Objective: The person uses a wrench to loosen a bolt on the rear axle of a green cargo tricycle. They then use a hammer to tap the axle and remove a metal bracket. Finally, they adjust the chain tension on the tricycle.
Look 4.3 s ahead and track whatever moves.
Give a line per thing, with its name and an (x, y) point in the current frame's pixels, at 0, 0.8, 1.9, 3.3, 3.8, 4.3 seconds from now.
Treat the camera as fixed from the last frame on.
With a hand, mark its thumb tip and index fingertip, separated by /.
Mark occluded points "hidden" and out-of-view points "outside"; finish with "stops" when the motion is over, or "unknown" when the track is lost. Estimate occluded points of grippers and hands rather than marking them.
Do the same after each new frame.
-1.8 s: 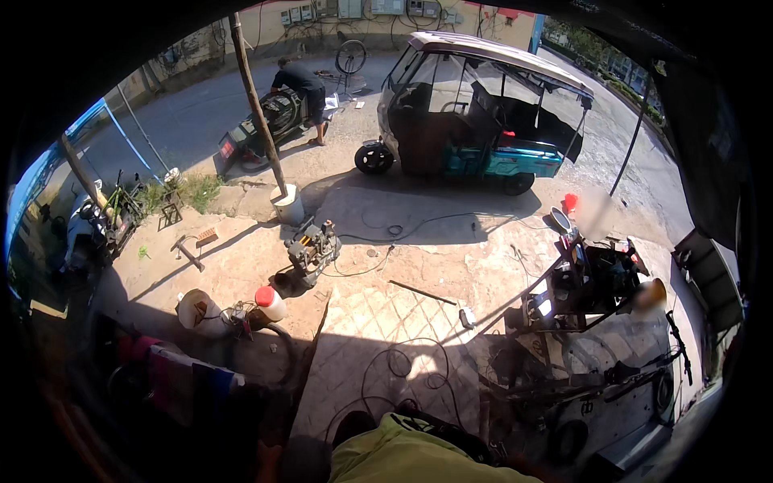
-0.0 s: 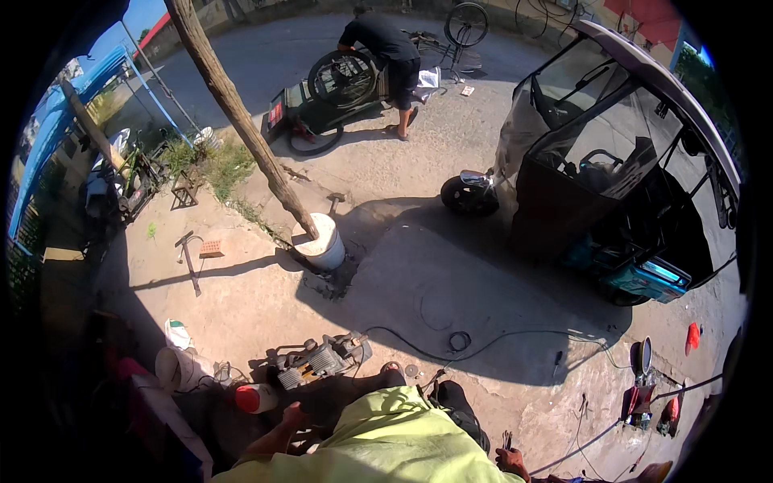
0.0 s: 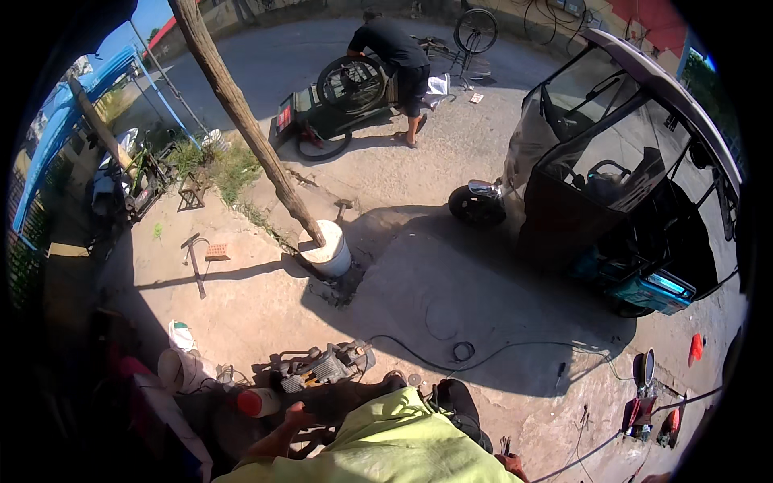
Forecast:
large tarnished open-end wrench: (505, 447) (508, 234) (415, 140) (300, 99) (287, 94) (276, 91)
left hand: (316, 416)/(305, 413) (369, 361)/(368, 365) (349, 239)/(346, 245) (244, 166)/(241, 169) (210, 144)/(207, 146) (217, 131)/(215, 132)
right hand: (499, 455)/(500, 458) (513, 245)/(519, 248) (417, 144)/(421, 144) (299, 102)/(302, 103) (283, 110)/(287, 110) (274, 92)/(276, 93)

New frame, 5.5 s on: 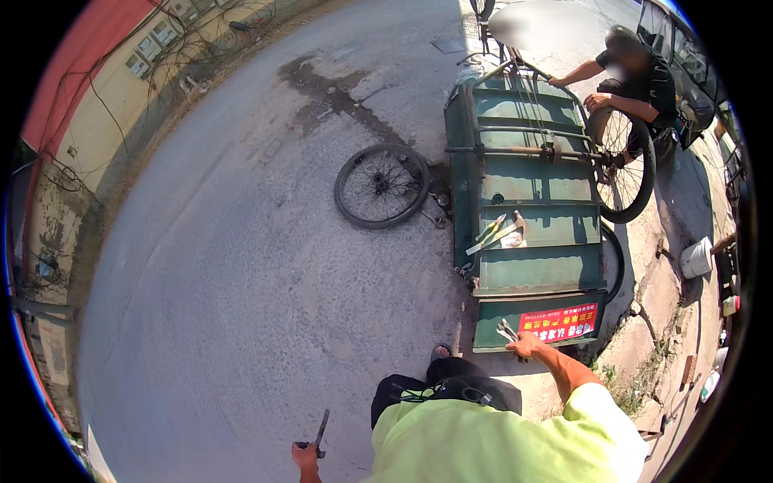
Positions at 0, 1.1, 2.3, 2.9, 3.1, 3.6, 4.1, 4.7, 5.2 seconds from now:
rusty bent metal bar: (321, 431) (421, 197) (500, 185) stops
large tarnished open-end wrench: (508, 334) (489, 294) (489, 208) (484, 201) (484, 200) (474, 176) (454, 171) (450, 170) (446, 168)
medium shiny silver wrench: hidden hidden (493, 207) (500, 208) (500, 213) (496, 201) (490, 186) (482, 178) (479, 179)
left hand: (313, 447)/(305, 448) (412, 206)/(406, 203) (484, 209)/(485, 214) (481, 200)/(484, 204) (481, 198)/(484, 203) (472, 176)/(477, 181) (456, 170)/(456, 176) stops
right hand: (506, 346)/(514, 348) (479, 296)/(480, 304) (485, 209)/(484, 211) (500, 209)/(495, 210) (505, 210)/(498, 214) (498, 198)/(493, 199) (492, 182)/(487, 183) (484, 177)/(477, 176) (479, 177)/(472, 177)

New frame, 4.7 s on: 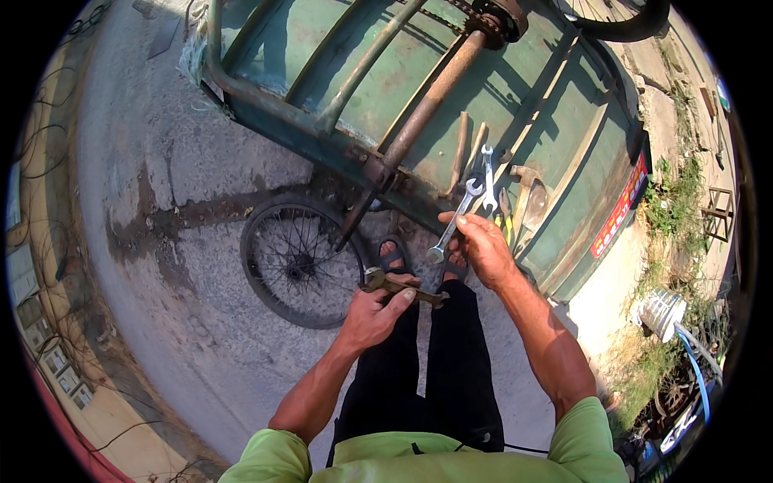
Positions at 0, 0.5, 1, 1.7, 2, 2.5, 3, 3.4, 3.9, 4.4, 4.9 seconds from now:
large tarnished open-end wrench: (405, 289) (400, 301) (442, 319) (421, 292) (473, 316) (477, 308) (487, 310) (486, 293) (500, 262) (443, 232) (422, 218)
medium shiny silver wrench: (455, 221) (453, 226) (433, 289) (409, 260) (356, 201) (367, 196) (368, 195) (369, 192) (377, 191) stops
left hand: (410, 293)/(414, 282) (409, 298)/(411, 282) (427, 328)/(441, 311) (388, 279)/(394, 252) (341, 237)/(344, 209) (348, 237)/(351, 206) (357, 220)/(351, 206) (359, 217)/(351, 210) (370, 220)/(364, 215) stops
right hand: (460, 219)/(441, 220) (452, 230)/(436, 231) (432, 272)/(423, 261) (412, 289)/(402, 268) (443, 283)/(433, 265) (477, 284)/(465, 245) (472, 291)/(456, 263) (481, 293)/(467, 261) (502, 272)/(488, 241) (452, 253)/(440, 236) (428, 237)/(418, 239)

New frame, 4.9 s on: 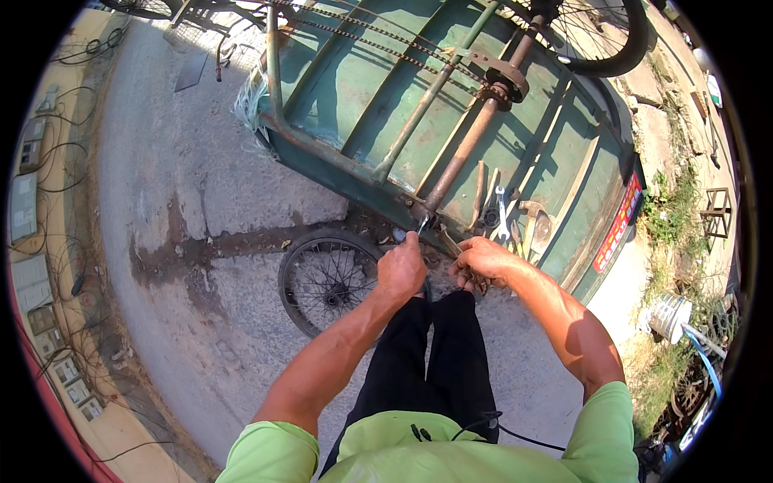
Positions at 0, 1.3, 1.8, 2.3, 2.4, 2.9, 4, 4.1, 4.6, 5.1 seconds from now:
large tarnished open-end wrench: (455, 248) (456, 262) (456, 240) (432, 253) (441, 248) (461, 265) (450, 244) (441, 255) (459, 254) (458, 259)
right hand: (460, 261)/(452, 263) (456, 276)/(457, 275) (465, 254)/(464, 260) (413, 265)/(412, 265) (411, 259)/(409, 258) (457, 285)/(452, 277) (451, 262)/(447, 269) (438, 276)/(436, 279) (457, 269)/(460, 267) (466, 282)/(455, 276)

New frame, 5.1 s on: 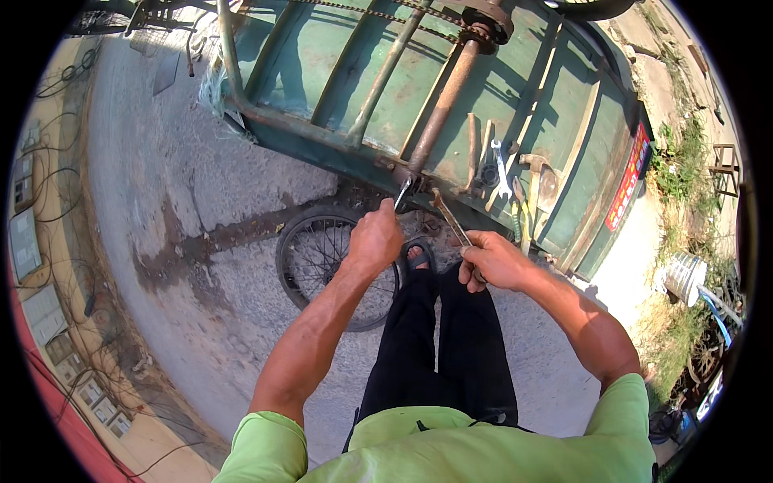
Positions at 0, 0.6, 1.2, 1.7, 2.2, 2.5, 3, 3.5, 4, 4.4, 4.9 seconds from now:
large tarnished open-end wrench: (454, 226) (424, 231) (439, 205) (456, 177) (458, 165) (439, 186) (455, 207) (443, 205) (447, 207) (462, 222) (455, 204)
right hand: (465, 252)/(453, 245) (413, 255)/(414, 247) (455, 217)/(454, 201) (481, 168)/(473, 162) (492, 154)/(492, 152) (468, 196)/(472, 191) (472, 225)/(466, 212) (452, 225)/(451, 221) (452, 226)/(460, 217) (477, 237)/(481, 244) (473, 213)/(476, 218)

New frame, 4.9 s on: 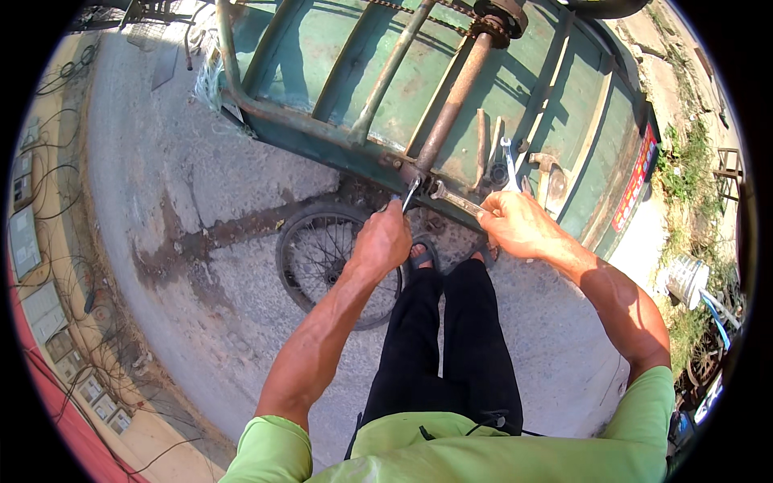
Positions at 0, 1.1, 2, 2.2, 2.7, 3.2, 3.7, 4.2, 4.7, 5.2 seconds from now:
large tarnished open-end wrench: (465, 205) (447, 232) (466, 219) (469, 206) (425, 219) (469, 235) (469, 196) (434, 207) (469, 226) (453, 222)
right hand: (484, 216)/(486, 221) (451, 263)/(447, 258) (483, 237)/(478, 244) (487, 219)/(476, 219) (418, 244)/(422, 237) (471, 253)/(466, 255) (483, 206)/(472, 215) (426, 214)/(434, 211) (465, 232)/(460, 241) (450, 227)/(445, 241)

